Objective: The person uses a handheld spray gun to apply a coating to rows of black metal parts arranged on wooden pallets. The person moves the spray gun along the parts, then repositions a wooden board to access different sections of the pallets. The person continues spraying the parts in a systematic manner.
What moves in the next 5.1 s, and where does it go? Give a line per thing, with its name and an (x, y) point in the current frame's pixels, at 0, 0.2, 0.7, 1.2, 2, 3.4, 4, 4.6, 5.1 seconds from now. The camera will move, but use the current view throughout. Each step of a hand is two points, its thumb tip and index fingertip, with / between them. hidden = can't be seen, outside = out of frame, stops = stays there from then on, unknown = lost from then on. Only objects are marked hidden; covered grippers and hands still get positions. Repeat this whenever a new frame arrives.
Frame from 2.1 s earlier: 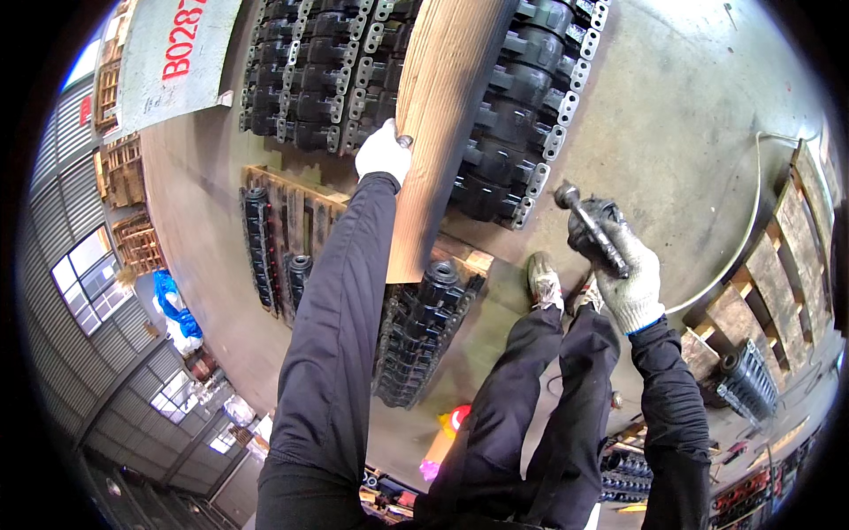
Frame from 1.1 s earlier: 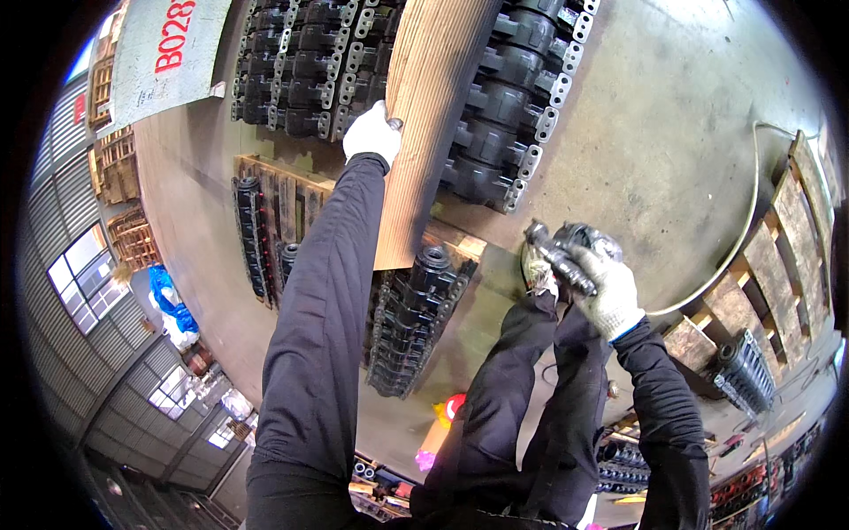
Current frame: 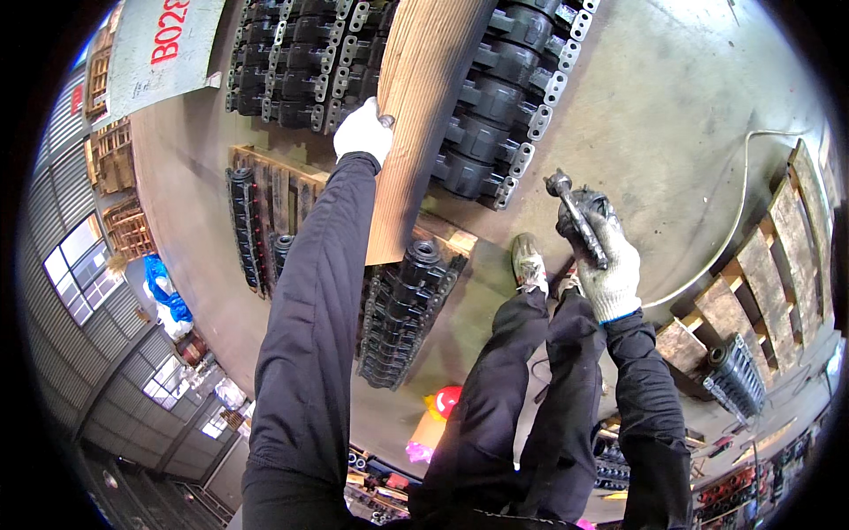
long ribbed tan board with black-painted edge: (424, 90) (423, 91) (428, 84) (431, 74) (445, 41) (594, 121) (690, 122) (629, 79) (605, 69)
black spray gun with paint cup and hose: (581, 221) (569, 231) (610, 183) (609, 179) (653, 173) (776, 97) (774, 71) (750, 52) (772, 74)
left hand: (386, 115)/(374, 106) (384, 116)/(372, 107) (386, 122)/(373, 109) (384, 124)/(369, 111) (388, 136)/(373, 125) (635, 154)/(626, 142) (737, 123)/(731, 122) (648, 136)/(650, 130) (620, 112)/(617, 109)
right hand: (582, 244)/(591, 215) (567, 256)/(575, 224) (606, 202)/(616, 181) (604, 196)/(615, 177) (659, 204)/(662, 166) (784, 107)/(779, 98) (754, 53)/(741, 64) unknown

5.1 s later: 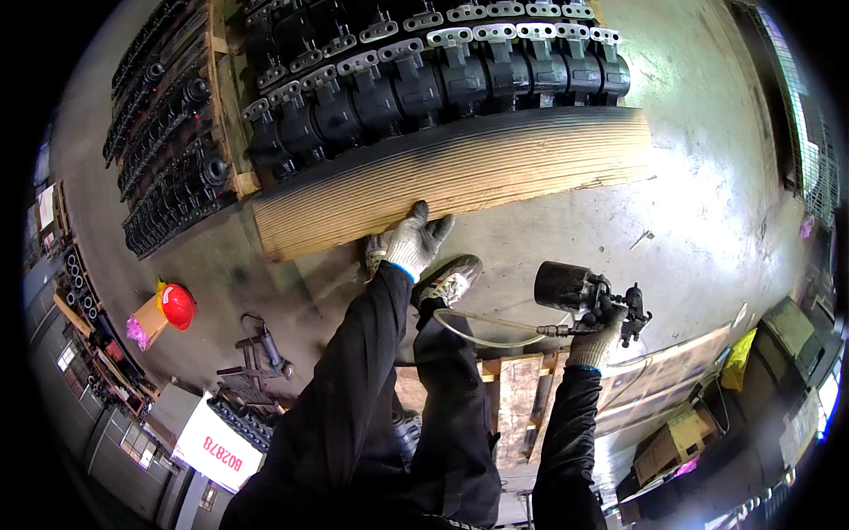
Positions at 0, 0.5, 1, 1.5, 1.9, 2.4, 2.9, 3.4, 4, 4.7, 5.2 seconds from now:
black spray gun with paint cup and hose: (597, 302) (633, 298) (627, 286) (613, 247) (612, 225) (616, 213) (621, 214) (590, 229) (552, 234) (525, 240) (483, 245)
left hand: (422, 204)/(426, 200) (425, 197)/(427, 194) (430, 189)/(433, 188) (429, 195)/(433, 189) (420, 191)/(426, 191) (418, 192)/(425, 193) (421, 192)/(426, 191) (422, 190)/(428, 190) (425, 189)/(431, 189) stops
right hand: (627, 307)/(610, 301) (657, 307)/(632, 307) (645, 295)/(628, 301) (622, 258)/(616, 263) (612, 232)/(618, 220) (622, 218)/(624, 207) (623, 216)/(624, 209) (588, 235)/(595, 222) (550, 248)/(558, 230) (520, 258)/(525, 240) (497, 256)/(497, 242)

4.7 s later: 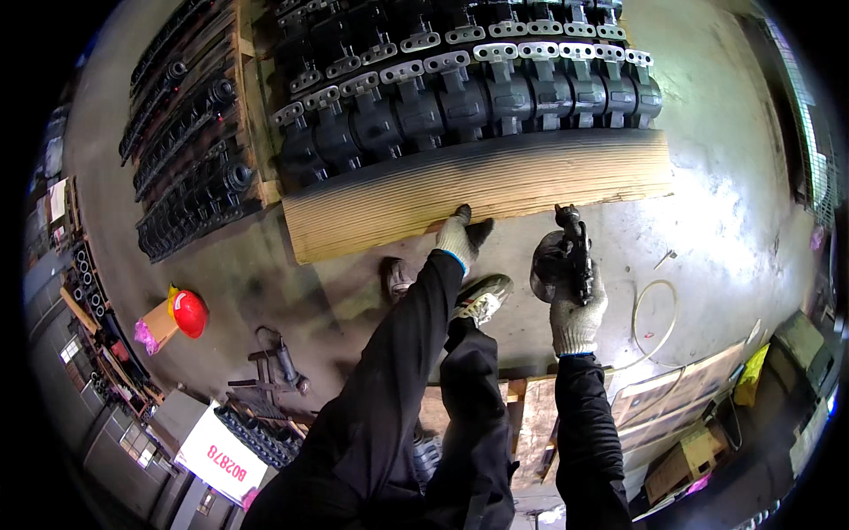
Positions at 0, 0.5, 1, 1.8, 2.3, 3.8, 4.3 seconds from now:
long ribbed tan board with black-painted edge: (478, 179) (473, 180) (470, 183) (457, 184) (459, 181) (468, 184) (482, 185)
black spray gun with paint cup and hose: (568, 258) (527, 263) (496, 256) (438, 237) (414, 242) (432, 211) (593, 207)
left hand: (465, 204)/(468, 205) (466, 205)/(471, 204) (472, 208)/(476, 204) (468, 205)/(480, 204) (471, 206)/(482, 205) (478, 206)/(487, 205) (465, 211)/(472, 211)
right hand: (562, 276)/(567, 258) (542, 274)/(540, 260) (508, 278)/(509, 256) (449, 258)/(440, 227) (427, 267)/(416, 234) (442, 239)/(439, 204) (592, 217)/(598, 204)

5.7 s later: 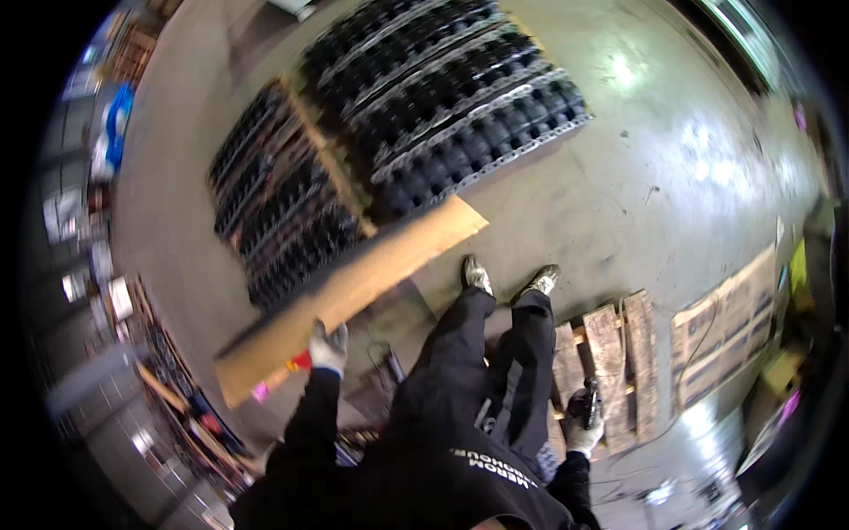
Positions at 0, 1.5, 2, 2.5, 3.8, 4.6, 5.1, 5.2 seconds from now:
long ribbed tan board with black-painted edge: (345, 291) (356, 406) (342, 381) (318, 353) (217, 241) (204, 134) (274, 38) (302, 52)
black spray gun with paint cup and hose: (585, 404) hidden hidden hidden (610, 198) (552, 315) (547, 269) (541, 261)
left hand: (317, 324)/(323, 319) (370, 406)/(371, 398) (352, 387)/(354, 379) (336, 360)/(338, 354) (236, 336)/(231, 331) (185, 182)/(189, 171) (211, 134)/(216, 117) (228, 155)/(230, 141)

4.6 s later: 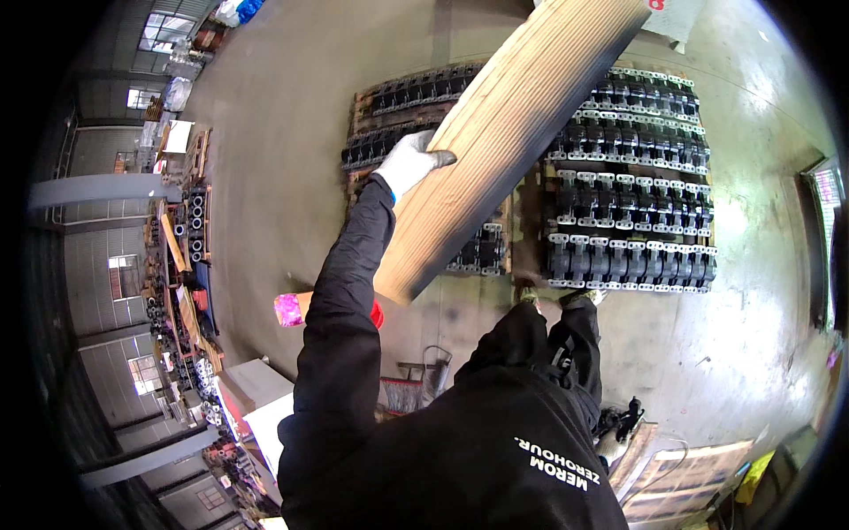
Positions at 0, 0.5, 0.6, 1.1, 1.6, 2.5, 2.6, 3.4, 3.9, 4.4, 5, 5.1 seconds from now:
long ribbed tan board with black-painted edge: (504, 126) (620, 105) (611, 122) (636, 136) (646, 155) (637, 160) (639, 160) (634, 162) stops
black spray gun with paint cup and hose: (621, 420) (644, 395) (644, 388) (637, 375) (621, 354) (617, 354) (617, 353) (619, 351) (622, 344) (624, 342) (632, 332) (637, 327)
left hand: (453, 157)/(451, 140) (525, 143)/(531, 126) (507, 164)/(509, 147) (570, 132)/(571, 126) (598, 143)/(600, 134) (599, 146)/(600, 140) stops
right hand: (618, 425)/(627, 420) (638, 404)/(647, 397) (640, 399)/(650, 393) (633, 384)/(641, 380) (614, 362)/(622, 360) (613, 361)/(619, 360) (612, 361)/(618, 360) (613, 361)/(620, 358) (621, 351)/(623, 351) (621, 349)/(626, 348) (630, 339)/(637, 339) (636, 333)/(645, 334)

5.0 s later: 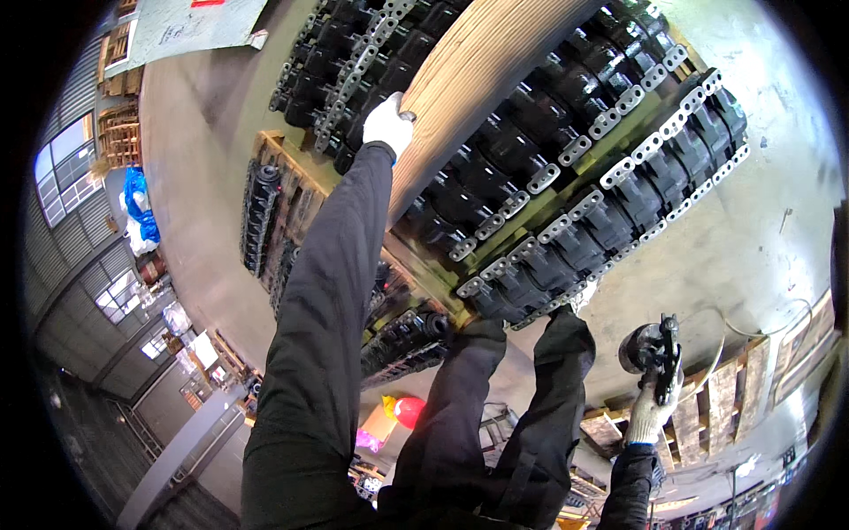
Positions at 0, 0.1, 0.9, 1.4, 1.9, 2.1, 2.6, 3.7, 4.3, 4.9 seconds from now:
long ribbed tan board with black-painted edge: (467, 74) (472, 74) (479, 67) (482, 64) (483, 63) (482, 64) (483, 60) (481, 61) stops
black spray gun with paint cup and hose: (655, 352) (659, 344) (715, 112) (704, 116) (711, 132) (691, 142) (723, 155) (659, 185) (631, 218) (623, 248)
right hand: (654, 369)/(668, 357) (660, 360)/(678, 346) (722, 100)/(721, 106) (710, 107)/(709, 99) (713, 139)/(712, 122) (703, 161)/(701, 139) (729, 168)/(729, 146) (665, 211)/(670, 184) (630, 250)/(640, 224) (631, 268)/(635, 248)

